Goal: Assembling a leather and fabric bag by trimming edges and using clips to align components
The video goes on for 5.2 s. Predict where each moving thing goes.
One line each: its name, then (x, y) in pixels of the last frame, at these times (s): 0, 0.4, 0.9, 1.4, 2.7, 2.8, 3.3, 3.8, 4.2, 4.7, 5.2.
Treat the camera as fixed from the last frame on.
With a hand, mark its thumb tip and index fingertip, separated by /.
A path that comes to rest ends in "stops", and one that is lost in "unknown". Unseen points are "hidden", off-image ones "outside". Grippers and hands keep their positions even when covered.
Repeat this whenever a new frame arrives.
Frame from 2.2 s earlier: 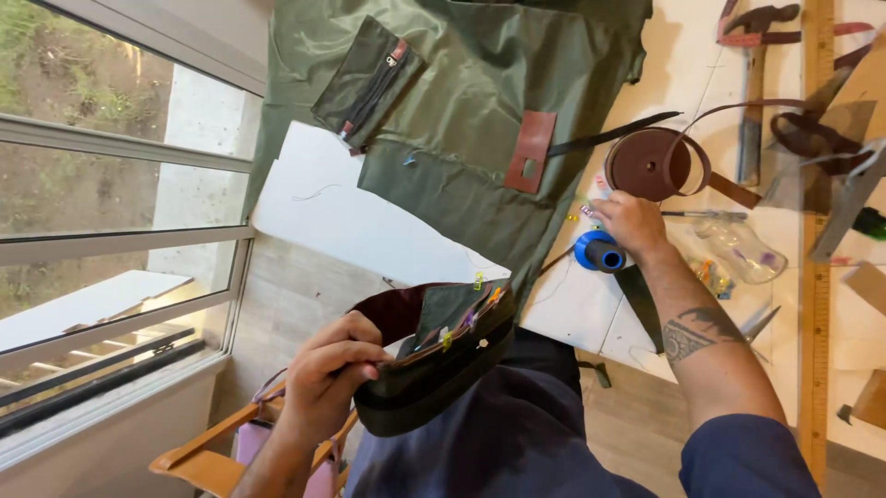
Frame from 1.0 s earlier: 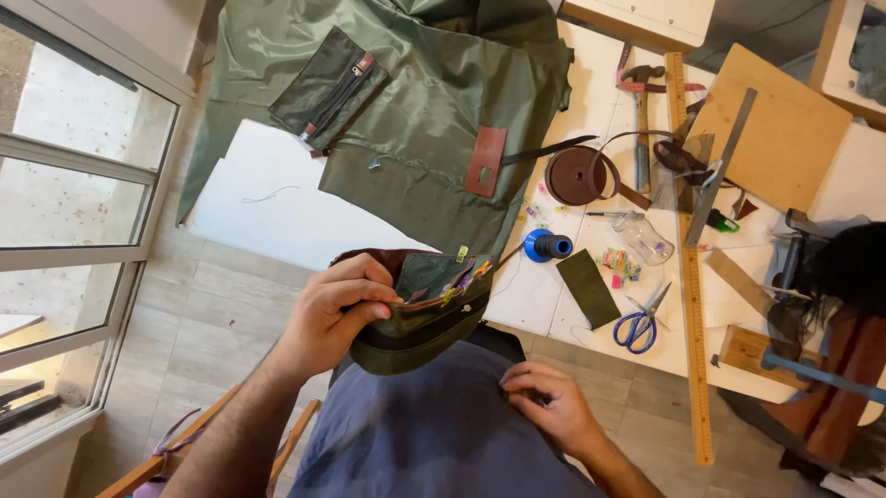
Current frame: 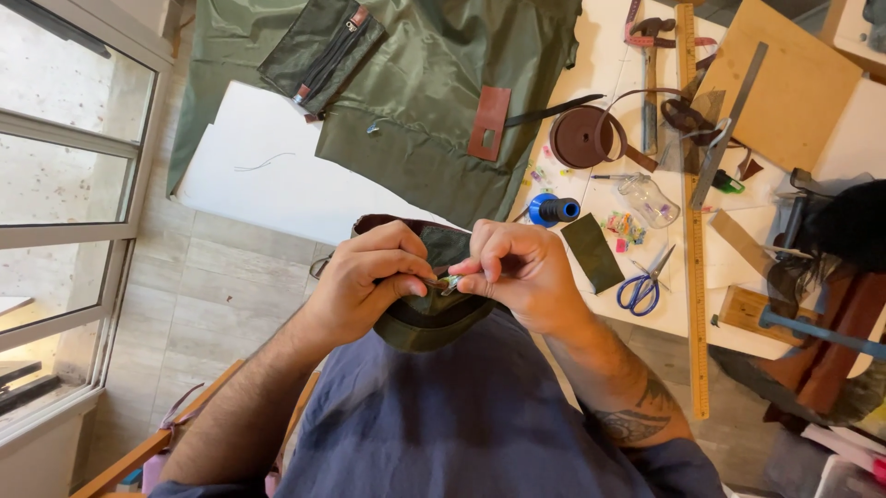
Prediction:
green fabric and brown leather bag: (426, 288) (425, 282) (420, 301) (413, 286) (439, 280) (437, 278) (434, 285) (443, 292) (450, 276) (484, 286) (510, 292)
yellow-green sewing clip: (450, 285) (458, 274) (475, 275) hidden (515, 270) (515, 272) (516, 281) (517, 288) (518, 293) (539, 284) (570, 285)
pink sewing clip: (620, 245) (620, 245) (620, 245) (620, 245) (620, 245) (620, 245) (620, 245) (620, 245) (620, 245) (619, 242) (598, 259)
left hand: (430, 280)/(428, 278) (439, 279)/(434, 271) (434, 283)/(422, 277) (402, 308)/(383, 256) (419, 264)/(410, 262) (422, 269)/(413, 267) (434, 283)/(424, 279) (434, 293)/(424, 282) (448, 295)/(442, 291) (482, 299)/(473, 297) (513, 303)/(499, 304)
right hand: (452, 285)/(495, 286) (435, 299)/(443, 268) (453, 296)/(452, 276) (459, 271)/(459, 267) (497, 287)/(502, 268) (495, 290)/(500, 273) (466, 293)/(475, 292) (463, 299)/(472, 296) (557, 268)/(559, 258) (621, 246)/(623, 236) (626, 246)/(632, 245)

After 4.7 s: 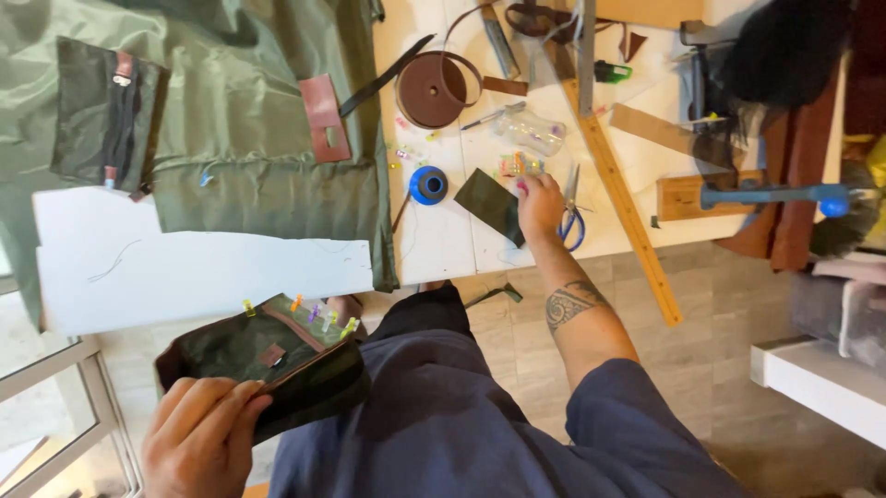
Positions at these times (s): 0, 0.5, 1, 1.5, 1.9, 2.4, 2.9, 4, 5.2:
green fabric and brown leather bag: (270, 367) (289, 369) (267, 386) (211, 397) (228, 406) (258, 405) (270, 367) (311, 314) (234, 382)
yellow-green sewing clip: (349, 328) (364, 326) (354, 359) (331, 366) (312, 372) hidden hidden (381, 272) hidden
pink sewing clip: (522, 185) (473, 231) (371, 328) (309, 377) (291, 380) (307, 371) hidden (350, 299) hidden
left hand: (266, 385)/(260, 384) (289, 384)/(282, 386) (287, 399)/(284, 392) (245, 413)/(254, 403) (253, 410)/(257, 401) (239, 407)/(242, 389) (254, 386)/(262, 379) (293, 332)/(294, 334) (226, 457)/(191, 350)
right hand: (526, 188)/(524, 176) (533, 185)/(535, 184) (373, 325)/(378, 319) (306, 375)/(337, 372) (273, 406)/(268, 373) (280, 392)/(292, 383) (292, 387)/(299, 360) (523, 178)/(524, 172) (280, 364)/(278, 344)

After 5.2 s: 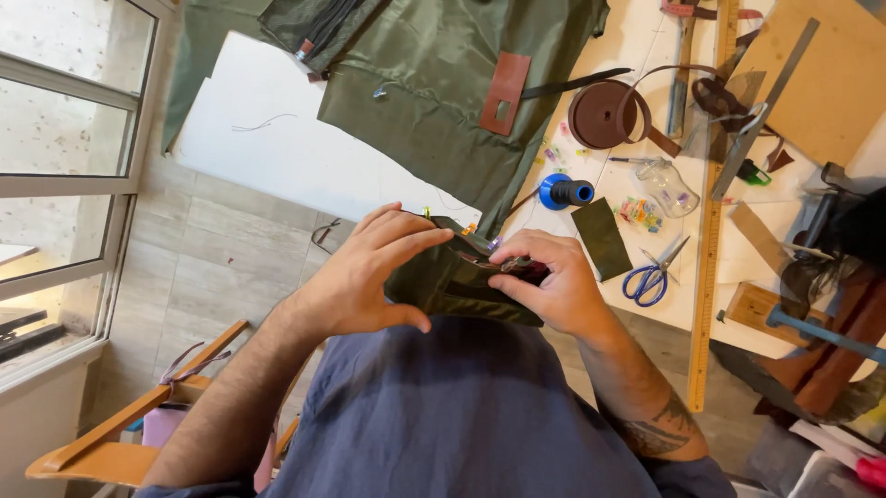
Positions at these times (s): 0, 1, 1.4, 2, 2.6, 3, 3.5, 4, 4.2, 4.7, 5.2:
green fabric and brown leather bag: (454, 277) (459, 285) (444, 293) (446, 306) (446, 304) (475, 264) (515, 200) (515, 199) (514, 214) (501, 226) (514, 269)
left hand: (436, 334)/(445, 234) (465, 326)/(453, 233) (447, 291)/(422, 300) (429, 318)/(381, 303) (405, 256)/(407, 259) (398, 197)/(424, 208) (452, 137)/(469, 114) (452, 131)/(465, 127) (446, 146)/(455, 147) (430, 165)/(437, 168) (514, 266)/(505, 261)
right hand: (486, 281)/(493, 264) (489, 262)/(496, 252) (485, 265)/(493, 259) (499, 285)/(507, 277) (508, 329)/(514, 318) (572, 272)/(579, 268) (620, 212)/(618, 212) (623, 215)/(619, 208) (621, 209)/(615, 205) (610, 226)/(608, 226) (623, 259)/(599, 212)

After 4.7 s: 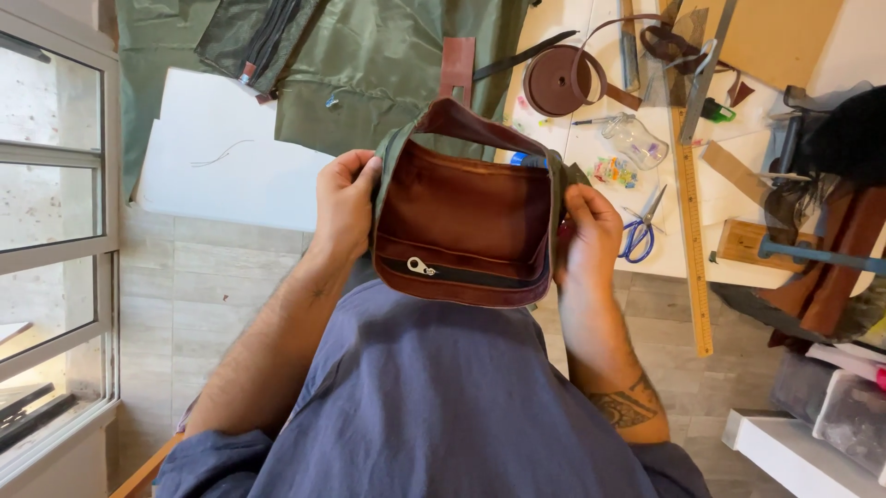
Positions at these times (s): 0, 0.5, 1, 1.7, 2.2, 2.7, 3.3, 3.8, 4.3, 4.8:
green fabric and brown leather bag: (467, 208) (475, 245) (459, 236) (468, 235) (487, 245) (502, 231) (513, 227) (521, 225) (520, 234) (504, 235)
yellow-green sewing clip: hidden (422, 183) (421, 180) (446, 167) (487, 185) (527, 161) (556, 157) (568, 154) (566, 175) (535, 166)
pink sewing clip: hidden (468, 180) (467, 178) (490, 180) (530, 195) (568, 180) (598, 178) (608, 177) (608, 189) (576, 187)
light blue sewing clip: hidden (500, 184) (497, 184) (518, 194) (557, 206) (591, 203) (620, 201) (630, 203) (634, 205) (601, 205)
left hand: (383, 160)/(391, 162) (474, 242)/(465, 239) (454, 238)/(449, 233) (451, 224)/(449, 221) (452, 221)/(452, 219) (455, 217)/(455, 213) (457, 209)/(457, 209) (464, 207)/(465, 210) (458, 216)/(466, 220) (463, 221)/(461, 224)
right hand: (574, 186)/(572, 186) (581, 214)/(552, 172) (492, 254)/(495, 256) (513, 241)/(503, 236) (505, 233)/(504, 234) (508, 221)/(510, 229) (517, 223)/(532, 236) (518, 218)/(527, 232) (516, 222)/(524, 240) (500, 231)/(513, 246)

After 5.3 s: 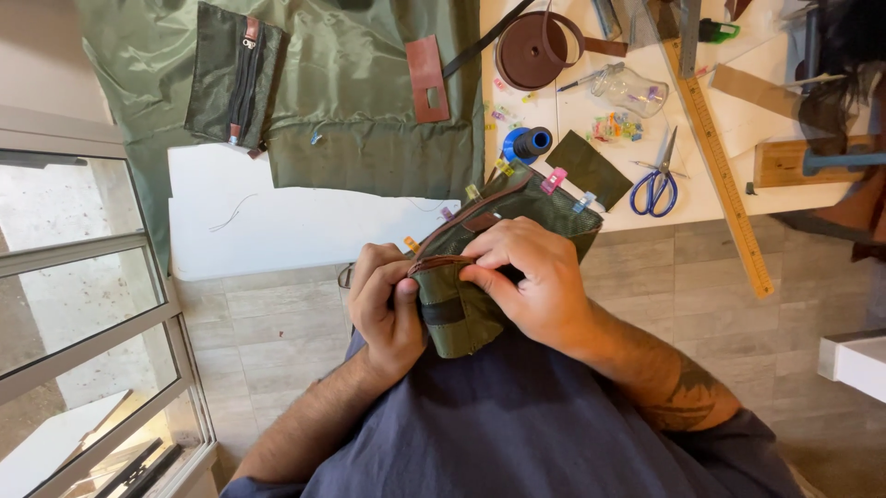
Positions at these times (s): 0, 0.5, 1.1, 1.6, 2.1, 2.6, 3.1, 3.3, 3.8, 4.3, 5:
green fabric and brown leather bag: (478, 263) (480, 279) (477, 265) (474, 281) (484, 276) (507, 300) (494, 300) (483, 297) (425, 261) (426, 230) (397, 208)
yellow-green sewing clip: (504, 166) (496, 196) (503, 197) (532, 225) (528, 206) (553, 224) (539, 222) (530, 217) hidden hidden hidden
pink sewing clip: (554, 180) (540, 196) (544, 216) (566, 261) (564, 238) (593, 241) (576, 237) (566, 231) hidden hidden hidden
left hand: (407, 277)/(425, 272) (465, 296)/(447, 292) (430, 281)/(421, 271) (448, 292)/(435, 279) (476, 329)/(460, 309) (436, 315)/(435, 301) (413, 299)/(408, 295) (411, 301)/(409, 297) (363, 224)/(361, 232) (376, 193)/(376, 202) (363, 181)/(362, 186)
right hand: (456, 263)/(479, 269) (453, 287)/(469, 294) (536, 278)/(540, 275) (547, 367)/(522, 346) (536, 345)/(573, 295) (591, 320)/(594, 298) (556, 321)/(562, 262) (549, 303)/(558, 261) (526, 242)/(531, 203) (474, 220)/(476, 170) (447, 197)/(459, 170)

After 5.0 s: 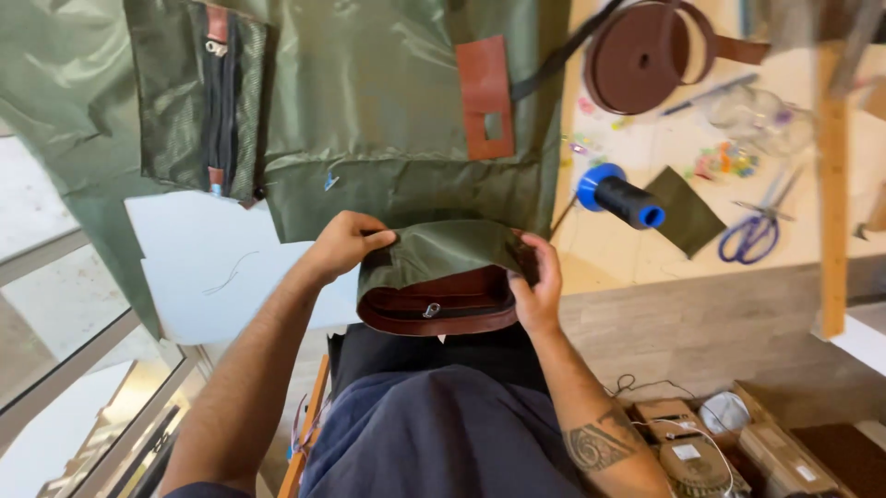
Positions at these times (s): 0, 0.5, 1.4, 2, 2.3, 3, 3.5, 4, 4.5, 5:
green fabric and brown leather bag: (443, 277) (445, 268) (491, 247) (491, 243) (483, 241) (488, 240) (502, 243) (486, 242) (463, 246) (461, 249)
light green sewing clip: hidden hidden (690, 166) (690, 166) (690, 166) (690, 166) (688, 168) (648, 249) (547, 266) (547, 260)
left hand: (394, 234)/(391, 236) (401, 234)/(398, 226) (511, 235)/(513, 233) (513, 241)/(509, 239) (519, 241)/(508, 239) (522, 249)/(519, 251) (541, 237)/(535, 236) (544, 243)/(533, 242) (544, 257)/(533, 255) (539, 252)/(528, 251)
right hand: (509, 269)/(524, 233) (512, 281)/(520, 247) (540, 246)/(548, 237) (544, 251)/(551, 242) (540, 253)/(549, 243) (572, 259)/(573, 248) (692, 174)/(697, 162) (667, 243)/(662, 238) (560, 258)/(572, 253) (541, 268)/(536, 244)

